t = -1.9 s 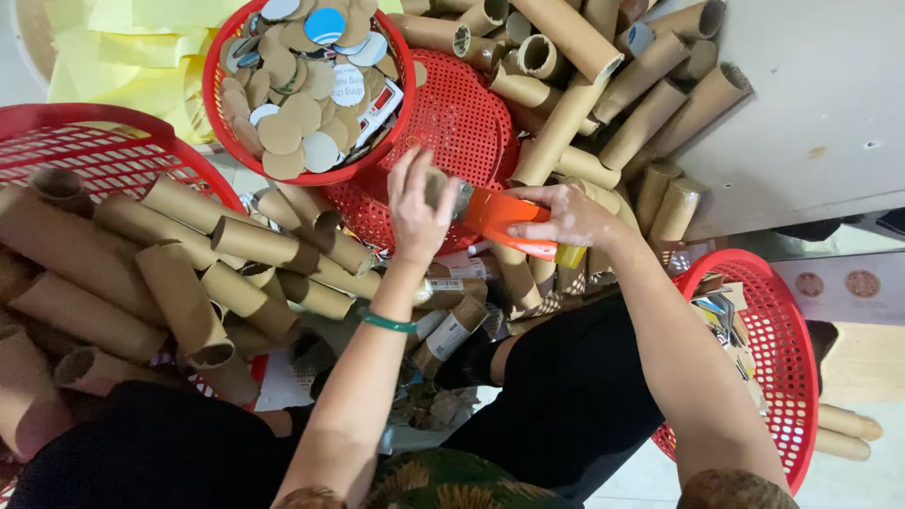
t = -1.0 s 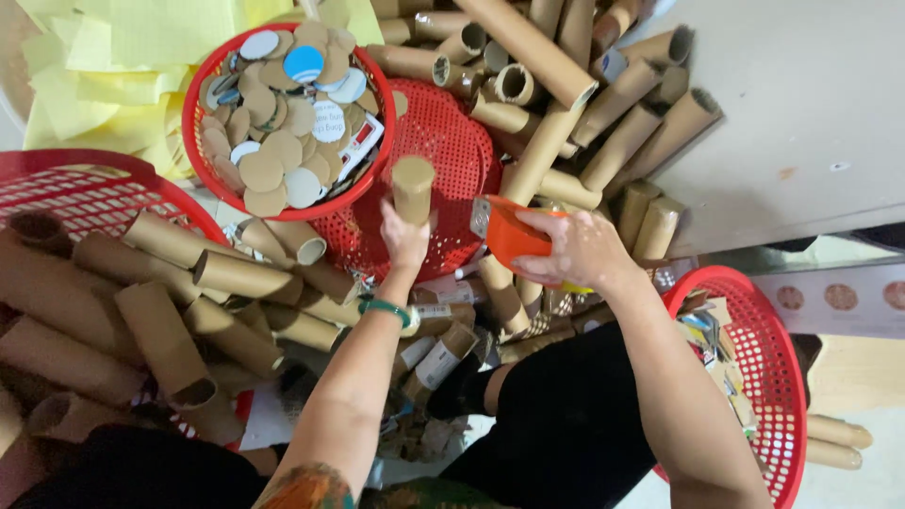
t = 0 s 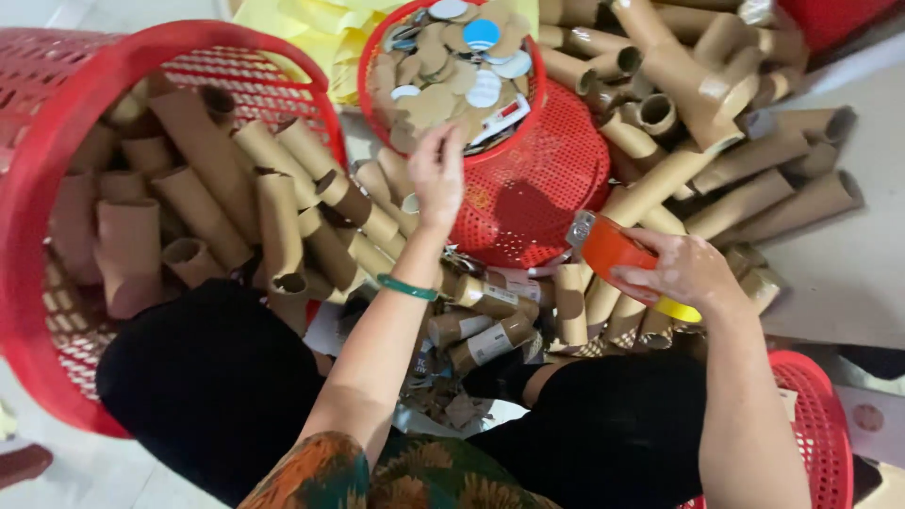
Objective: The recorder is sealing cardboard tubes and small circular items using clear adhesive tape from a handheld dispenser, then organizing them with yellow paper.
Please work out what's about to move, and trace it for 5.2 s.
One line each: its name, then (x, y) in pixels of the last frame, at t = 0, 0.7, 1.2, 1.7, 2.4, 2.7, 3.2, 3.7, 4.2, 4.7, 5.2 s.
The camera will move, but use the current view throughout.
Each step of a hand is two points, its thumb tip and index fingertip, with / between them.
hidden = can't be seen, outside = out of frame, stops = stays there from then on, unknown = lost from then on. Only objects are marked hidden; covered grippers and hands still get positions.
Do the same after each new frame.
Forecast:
orange tape dispenser: (622, 257) (613, 254) (647, 265) (649, 269) (657, 263) (639, 270) (645, 271) (638, 273) (633, 275) (644, 279) (656, 281)
brown cardboard tube: (699, 88) (699, 88) (699, 88) (699, 88) (699, 88) (550, 114) (609, 107) (797, 106) stops
brown cardboard tube: (280, 228) (384, 199) (525, 188) (521, 192) (528, 200) (520, 218) stops
left hand: (455, 134)/(454, 127) (389, 186)/(349, 166) (533, 207)/(516, 159) (528, 214)/(518, 166) (536, 204)/(526, 143) (558, 122)/(567, 84) (616, 126)/(599, 64) (642, 28)/(629, 36) (423, 136)/(417, 84) (534, 245)/(553, 192) (528, 246)/(544, 195)
right hand: (617, 274)/(629, 234) (611, 268)/(618, 228) (646, 282)/(659, 244) (650, 285)/(663, 247) (652, 279)/(662, 241) (631, 294)/(633, 246) (632, 301)/(642, 248) (631, 297)/(640, 247) (626, 296)/(633, 250) (637, 296)/(650, 255) (652, 295)/(658, 256)

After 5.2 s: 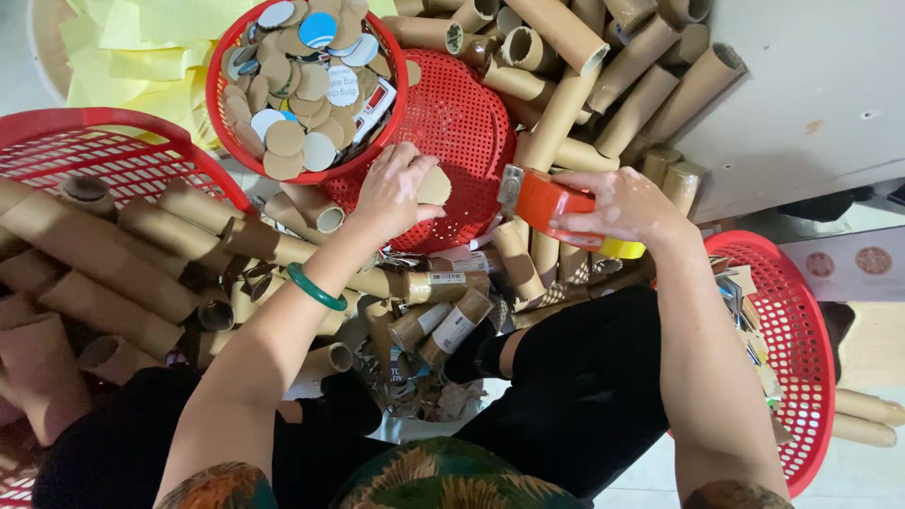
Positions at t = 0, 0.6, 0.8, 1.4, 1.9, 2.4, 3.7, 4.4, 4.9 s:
orange tape dispenser: (560, 208) (516, 190) (557, 202) (513, 210) (515, 194) (535, 197) (507, 198) (538, 209) (498, 212)
brown cardboard tube: (430, 194) (430, 194) (430, 194) (430, 194) (428, 190) (413, 178) (417, 191) stops
round cardboard disc: (430, 185) (430, 180) (431, 179) (431, 179) (429, 184) (414, 170) (417, 181) stops
left hand: (439, 215)/(434, 161) (426, 151)/(440, 150) (384, 145)/(391, 147) (412, 190)/(402, 178) (447, 187)/(415, 161) (428, 194)/(406, 137) (405, 169)/(378, 133) (372, 168)/(378, 172) (404, 174)/(404, 158)
right hand: (558, 223)/(558, 183) (546, 219)/(527, 168) (588, 223)/(569, 176) (514, 222)/(511, 185) (501, 238)/(497, 185) (536, 220)/(534, 175) (541, 221)/(516, 172) (555, 227)/(544, 185) (502, 227)/(496, 188)

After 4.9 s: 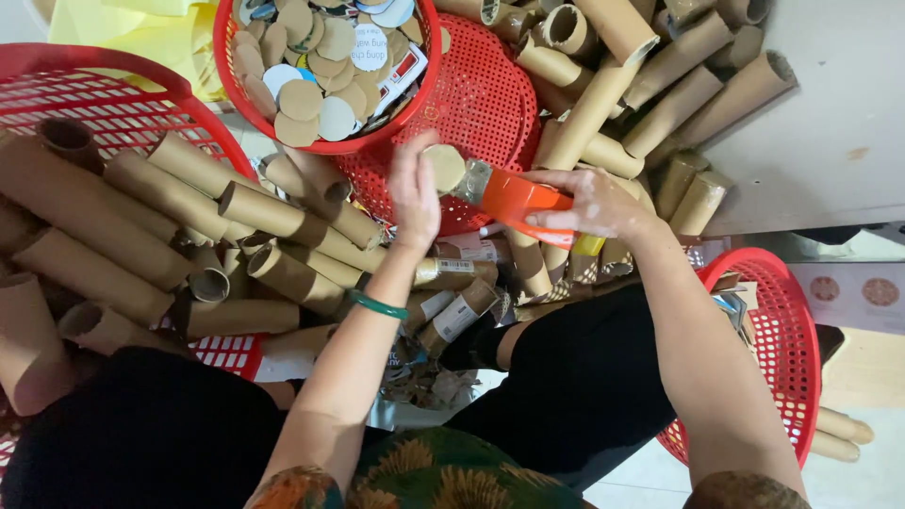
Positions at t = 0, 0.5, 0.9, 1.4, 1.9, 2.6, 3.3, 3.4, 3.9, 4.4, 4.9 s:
orange tape dispenser: (526, 205) (560, 182) (566, 177) (521, 205) (519, 189) (511, 187) (503, 168) (511, 183) (544, 205) (540, 199) (575, 171)
brown cardboard tube: (440, 173) (457, 149) (448, 145) (448, 144) (449, 146) (440, 153) (444, 158) (445, 161) (467, 186) (453, 171) (460, 182)
round cardboard disc: (441, 167) (458, 143) (464, 120) (465, 122) (463, 126) (459, 126) (463, 130) (462, 135) (485, 148) (437, 124) (438, 133)
left hand: (426, 151)/(428, 133) (488, 151)/(447, 113) (451, 176)/(420, 131) (460, 163)/(470, 164) (443, 116)/(444, 116) (441, 158)/(433, 119) (443, 194)/(429, 144) (438, 186)/(432, 140) (483, 199)/(449, 155) (451, 143)/(458, 121) (425, 136)/(431, 120)
right hand: (531, 222)/(525, 178) (527, 232)/(527, 174) (576, 198)/(577, 155) (546, 233)/(540, 191) (532, 205)/(533, 181) (518, 196)/(522, 172) (515, 181)/(517, 157) (528, 198)/(528, 171) (529, 240)/(549, 190) (541, 236)/(561, 184) (592, 210)/(600, 170)

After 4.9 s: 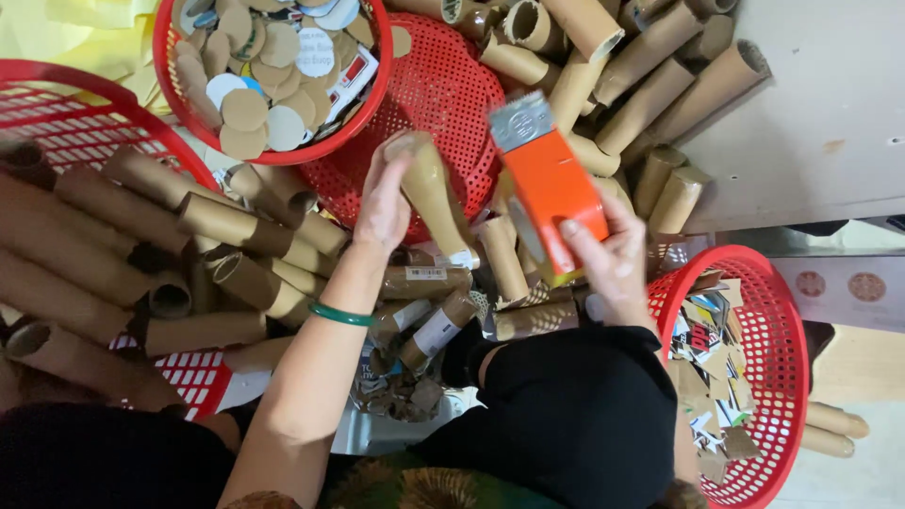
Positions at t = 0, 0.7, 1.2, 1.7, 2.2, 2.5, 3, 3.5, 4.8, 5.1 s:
orange tape dispenser: (547, 184) (633, 219) (636, 187) (605, 184) (597, 181) (602, 183) (601, 184) (591, 182) (580, 187) (589, 190)
brown cardboard tube: (433, 195) (425, 141) hidden hidden hidden hidden hidden hidden hidden hidden
brown cardboard tube: (287, 189) (287, 189) (287, 189) (287, 189) (384, 164) (400, 151) (419, 165) (411, 172) (412, 186) (412, 186)
round cardboard disc: (409, 146) (485, 115) hidden hidden hidden hidden hidden hidden hidden hidden
left hand: (394, 150)/(402, 132) (351, 132)/(355, 136) (383, 204)/(379, 200) (354, 204)/(351, 208) (357, 102)/(355, 98) (376, 92)/(381, 86) (412, 114)/(408, 104) (421, 131)/(402, 107) (328, 43)/(320, 33) (367, 86)/(365, 74)
right hand: (565, 225)/(573, 182) (686, 276)/(681, 199) (679, 219)/(683, 167) (628, 203)/(635, 149) (618, 203)/(624, 152) (618, 203)/(626, 153) (614, 204)/(625, 155) (608, 206)/(618, 163) (594, 211)/(605, 161) (601, 210)/(614, 162)

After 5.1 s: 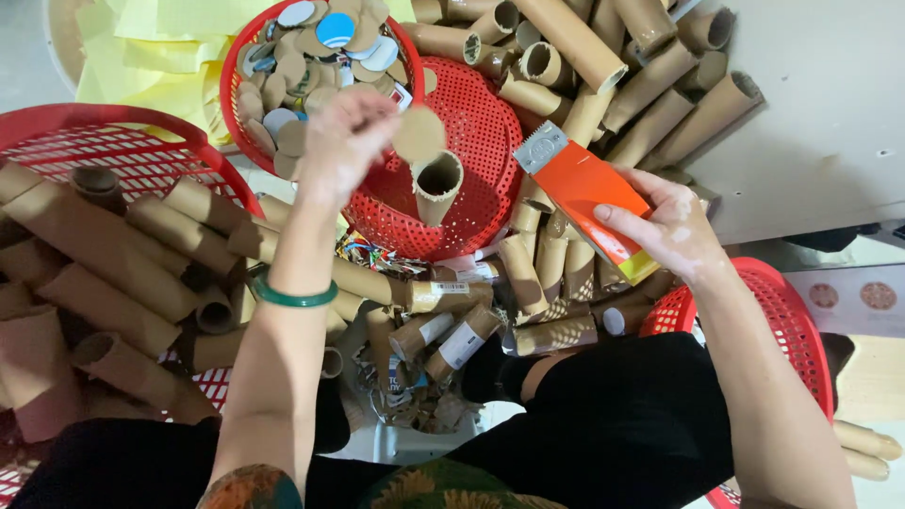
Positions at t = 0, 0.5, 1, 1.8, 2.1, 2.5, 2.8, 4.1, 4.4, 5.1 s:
orange tape dispenser: (588, 198) (586, 202) (546, 220) (541, 229) (534, 227) (554, 194) (575, 202) (601, 183) (632, 190) (618, 194)
brown cardboard tube: (437, 188) (437, 188) (437, 188) (437, 188) (428, 188) (422, 174) (435, 183) (473, 297) (451, 175) (438, 186)
round cardboard disc: (419, 136) (436, 171) (441, 178) (446, 187) (438, 176) (426, 164) (440, 172) (433, 246) (457, 150) (441, 168)
left hand: (395, 121)/(393, 112) (420, 153)/(417, 144) (448, 143)/(463, 145) (401, 185)/(408, 192) (420, 176)/(427, 157) (461, 179)/(416, 145) (459, 201)/(429, 151) (472, 313)/(474, 315) (463, 215)/(442, 168) (445, 219)/(426, 166)
right hand: (599, 213)/(608, 174) (599, 218)/(605, 175) (591, 268)/(573, 192) (552, 250)/(545, 201) (542, 246)/(537, 198) (531, 267)/(521, 193) (568, 243)/(580, 183) (630, 214)/(631, 157) (652, 213)/(658, 161) (639, 217)/(645, 166)

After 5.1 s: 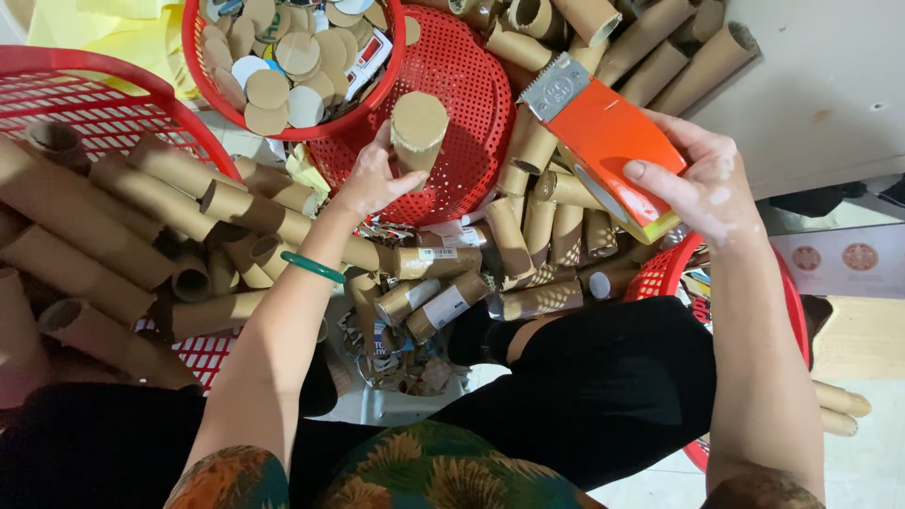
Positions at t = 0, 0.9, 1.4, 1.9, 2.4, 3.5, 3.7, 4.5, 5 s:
orange tape dispenser: (605, 146) (579, 155) (538, 156) (586, 198) (598, 157) (538, 146) (539, 158) (519, 179) (497, 176)
brown cardboard tube: (417, 139) (411, 144) (411, 144) (411, 144) (411, 144) (399, 114) (409, 115) (430, 142) (435, 132)
round cardboard disc: (420, 117) (411, 124) (411, 124) (411, 124) (411, 124) (399, 107) (410, 106) (445, 114) (446, 115)
left hand: (425, 176)/(404, 118) (389, 144)/(340, 80) (394, 65)/(404, 69) (326, 34)/(336, 49) (312, 105)/(325, 109) (431, 98)/(400, 75) (449, 103)/(386, 73) (436, 172)/(404, 118) (433, 141)/(440, 141)
right hand: (626, 169)/(633, 116) (621, 191)/(607, 133) (586, 206)/(564, 133) (617, 226)/(597, 168) (632, 187)/(613, 129) (502, 205)/(510, 139) (524, 195)/(538, 127) (525, 183)/(530, 160) (517, 192)/(504, 157)

